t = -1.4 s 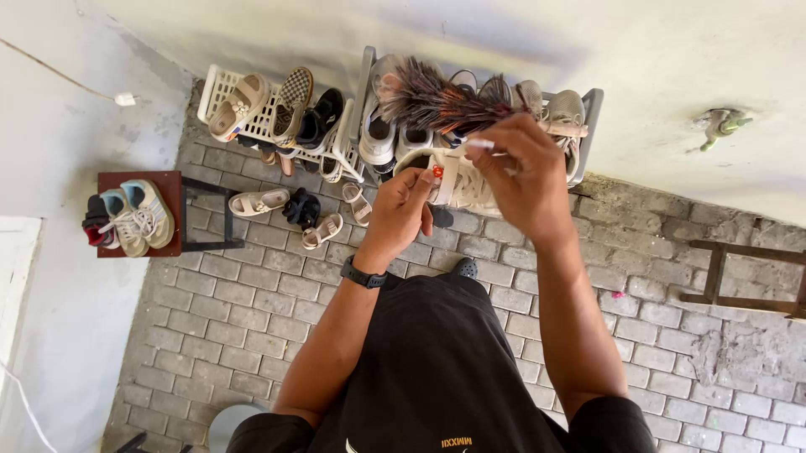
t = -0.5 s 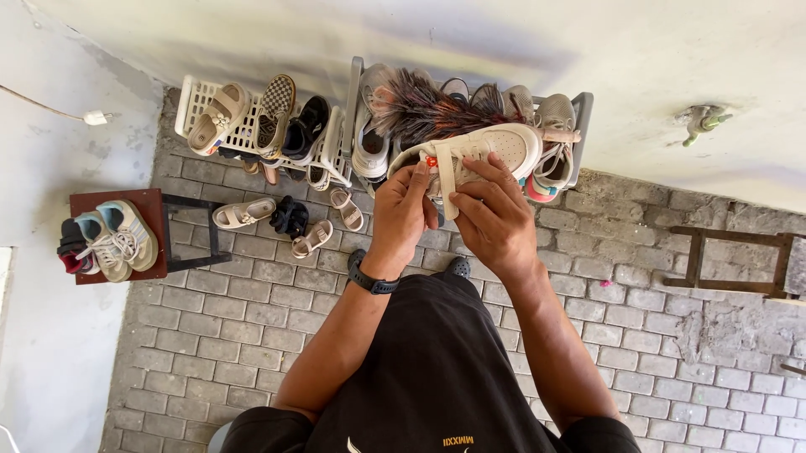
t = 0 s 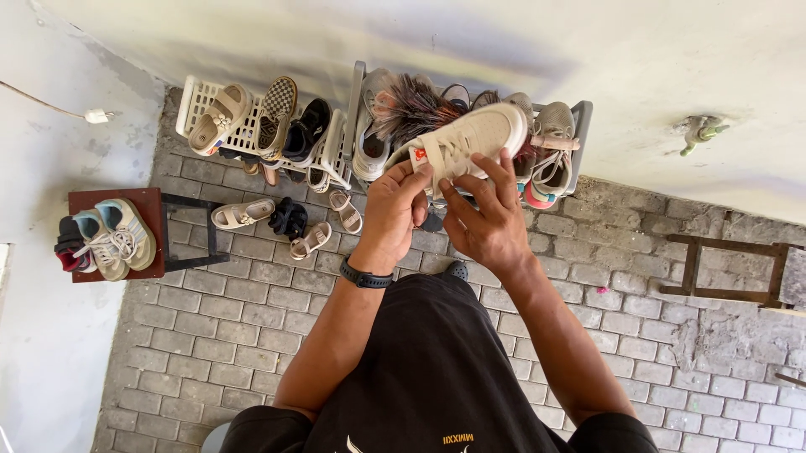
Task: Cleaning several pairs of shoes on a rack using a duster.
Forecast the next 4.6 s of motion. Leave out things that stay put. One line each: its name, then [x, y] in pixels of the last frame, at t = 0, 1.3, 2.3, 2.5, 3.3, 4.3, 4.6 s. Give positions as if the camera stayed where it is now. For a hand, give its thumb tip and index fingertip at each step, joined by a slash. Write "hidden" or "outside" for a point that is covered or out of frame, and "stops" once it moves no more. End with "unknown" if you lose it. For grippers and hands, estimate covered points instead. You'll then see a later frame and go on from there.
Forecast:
white sneaker with velcro strap: [458, 146] [489, 149] [512, 155] [507, 153] [415, 172] [353, 146] [334, 140]
brown and orange feather duster: [435, 111] [435, 111] [435, 111] [435, 111] [478, 126] [435, 133] [470, 142]
left hand: [425, 167]/[435, 168] [448, 178]/[453, 172] [475, 186]/[478, 185] [471, 183]/[468, 185] [398, 191]/[403, 183] [377, 181]/[368, 168] [338, 164]/[333, 149]
right hand: [453, 207]/[442, 184] [453, 185]/[478, 138] [477, 195]/[490, 151] [475, 195]/[494, 151] [530, 146]/[532, 133] [491, 227]/[492, 242] [491, 233]/[490, 232]

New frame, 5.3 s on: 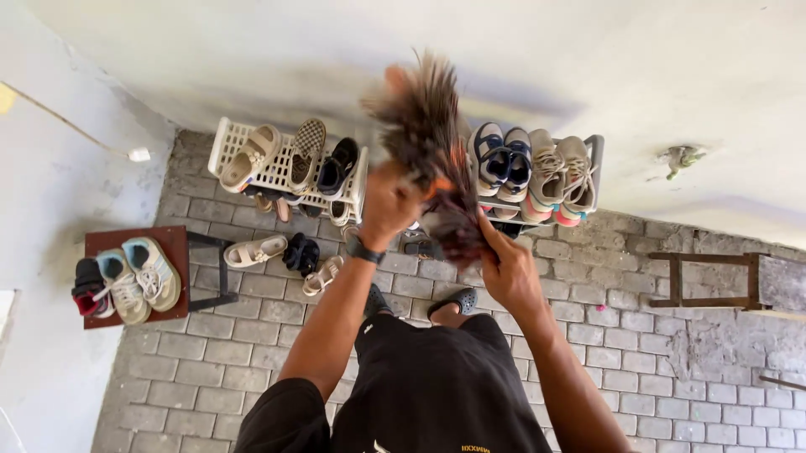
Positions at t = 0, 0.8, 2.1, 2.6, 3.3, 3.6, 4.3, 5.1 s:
white sneaker with velcro strap: [443, 166] [470, 176] hidden [489, 247] [513, 273] [463, 165] [527, 229] [481, 216]
brown and orange feather duster: [437, 164] [488, 126] [537, 137] [518, 192] [527, 163] [500, 245] [524, 170] [498, 151]
left hand: [411, 174]/[411, 181] [459, 103]/[439, 132] [552, 214]/[526, 226] [482, 188]/[476, 206] [511, 216]/[491, 243] [452, 173]/[444, 204] [518, 209]/[496, 231] [484, 170]/[465, 192]
right hand: [487, 249]/[480, 209] [544, 230]/[543, 187] [557, 235]/[554, 237] [568, 273]/[566, 270] [564, 254]/[562, 262] [543, 315]/[547, 321] [530, 257]/[525, 268] [567, 237]/[568, 239]

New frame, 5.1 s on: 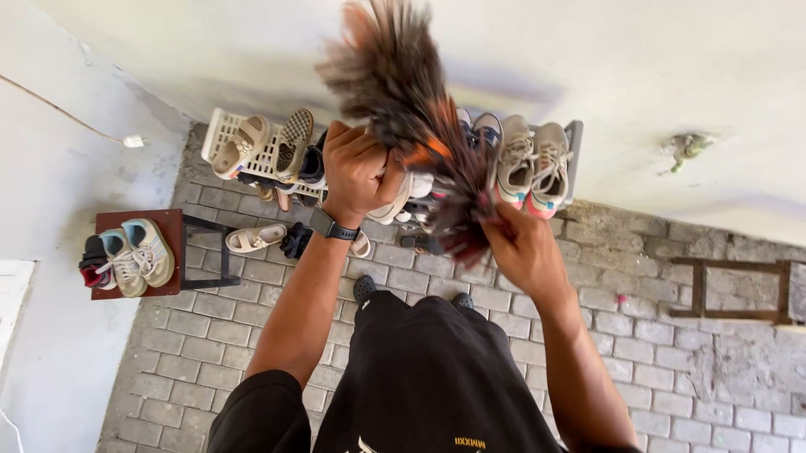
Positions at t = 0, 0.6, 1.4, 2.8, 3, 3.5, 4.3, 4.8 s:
white sneaker with velcro strap: [395, 195] [435, 155] [427, 169] [394, 170] [417, 171] [452, 204] [460, 235] [480, 236]
brown and orange feather duster: [422, 132] [508, 122] [465, 150] [500, 137] [416, 195] [542, 215] [532, 295] [531, 271]
left hand: [395, 148]/[380, 171] [432, 164]/[413, 181] [403, 143]/[407, 173] [364, 180]/[380, 181] [388, 188]/[399, 191] [449, 219]/[446, 221] [457, 261]/[445, 265] [503, 263]/[496, 244]
right hand: [487, 221]/[492, 224] [537, 212]/[532, 219] [503, 214]/[504, 205] [482, 215]/[485, 209] [468, 242]/[473, 236] [533, 289]/[538, 290] [593, 341]/[581, 341] [593, 325]/[588, 309]

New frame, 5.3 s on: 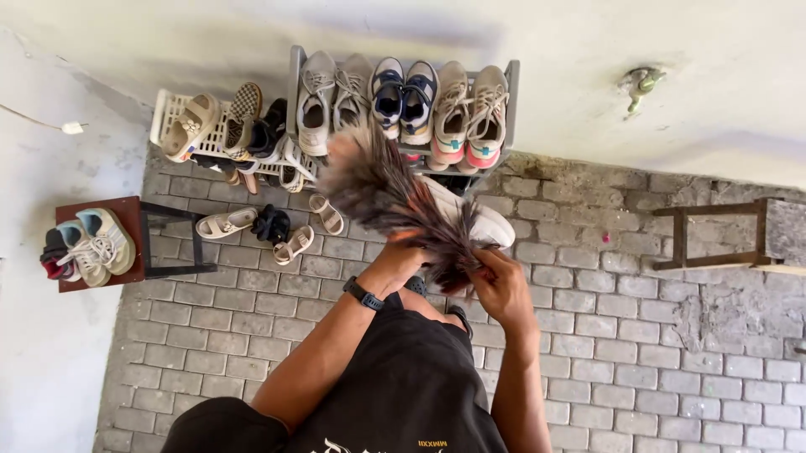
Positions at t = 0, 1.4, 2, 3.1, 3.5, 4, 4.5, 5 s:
white sneaker with velcro strap: [463, 216] [425, 177] [407, 194] [416, 228] [375, 224] [387, 297] [416, 241] [433, 211]
brown and orange feather duster: [405, 211] [537, 154] [488, 151] [550, 151] [539, 170] [395, 208] [455, 203] [522, 175]
left hand: [441, 257]/[447, 249] [396, 205]/[411, 221] [396, 216]/[410, 216] [415, 234]/[420, 239] [367, 208]/[374, 221] [413, 273]/[417, 250] [429, 257]/[431, 229] [407, 229]/[413, 218]
right hand: [470, 268]/[472, 251] [540, 242]/[534, 250] [501, 258]/[493, 256] [548, 261]/[542, 252] [558, 266]/[559, 265] [448, 291]/[453, 273] [500, 276]/[506, 282] [539, 273]/[543, 279]

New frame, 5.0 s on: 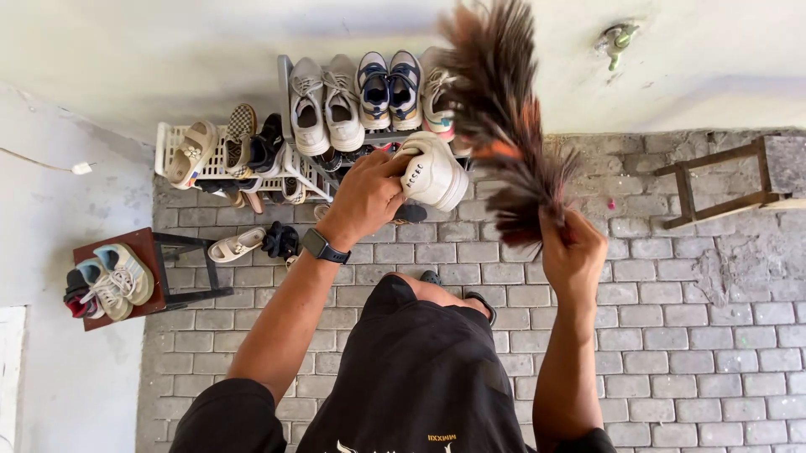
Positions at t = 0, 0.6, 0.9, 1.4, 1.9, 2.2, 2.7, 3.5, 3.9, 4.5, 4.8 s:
white sneaker with velcro strap: [431, 171] [433, 195] [434, 144] [426, 152] [426, 183] [436, 186] [453, 204] [482, 189] [480, 196] [406, 164] [428, 136]
brown and orange feather duster: [510, 126] [458, 161] [408, 189] [420, 194] [460, 135] [490, 104] [533, 102] [669, 137] [652, 136] [462, 145] [413, 171]
left hand: [409, 192]/[413, 181] [424, 202]/[423, 191] [410, 201]/[416, 192] [396, 199]/[401, 185] [408, 208]/[406, 202] [417, 210]/[425, 206] [429, 225]/[441, 225] [453, 237]/[438, 190] [462, 211]/[468, 209] [403, 169]/[399, 179] [392, 162]/[389, 173]
right hand: [541, 217]/[546, 223] [524, 209]/[529, 212] [502, 237]/[504, 232] [503, 220]/[501, 219] [506, 194]/[513, 203] [519, 190]/[519, 196] [514, 181]/[505, 196] [537, 188]/[545, 180] [528, 196]/[537, 187] [506, 214]/[505, 208] [491, 224]/[488, 222]

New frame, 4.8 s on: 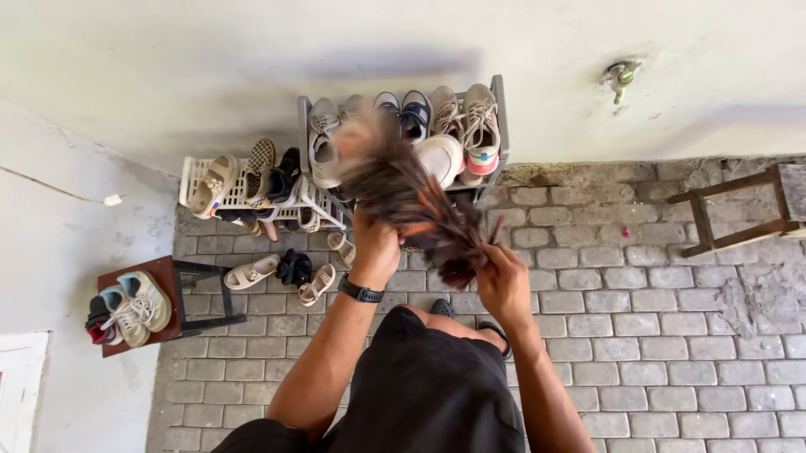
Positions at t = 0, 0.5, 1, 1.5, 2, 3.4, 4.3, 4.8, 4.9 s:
white sneaker with velcro strap: [426, 166] [394, 188] [397, 166] [370, 152] [350, 126] hidden [227, 115] [294, 203] [317, 220]
brown and orange feather duster: [413, 199] [444, 165] [488, 119] [482, 100] [340, 139] [284, 90] [313, 172] [307, 156] [282, 143]
left hand: [392, 190]/[390, 201] [387, 192]/[392, 199] [367, 188]/[377, 197] [336, 173]/[352, 183] [328, 161]/[338, 160] [310, 143]/[314, 170] [242, 135]/[248, 154] [292, 173]/[294, 186] [326, 190]/[325, 200]
right hand: [488, 250]/[486, 247] [479, 228]/[478, 236] [494, 194]/[488, 202] [494, 187]/[495, 193] [414, 207]/[410, 189] [364, 172]/[360, 150] [376, 236]/[367, 211] [374, 192]/[373, 174] [349, 184]/[348, 167]

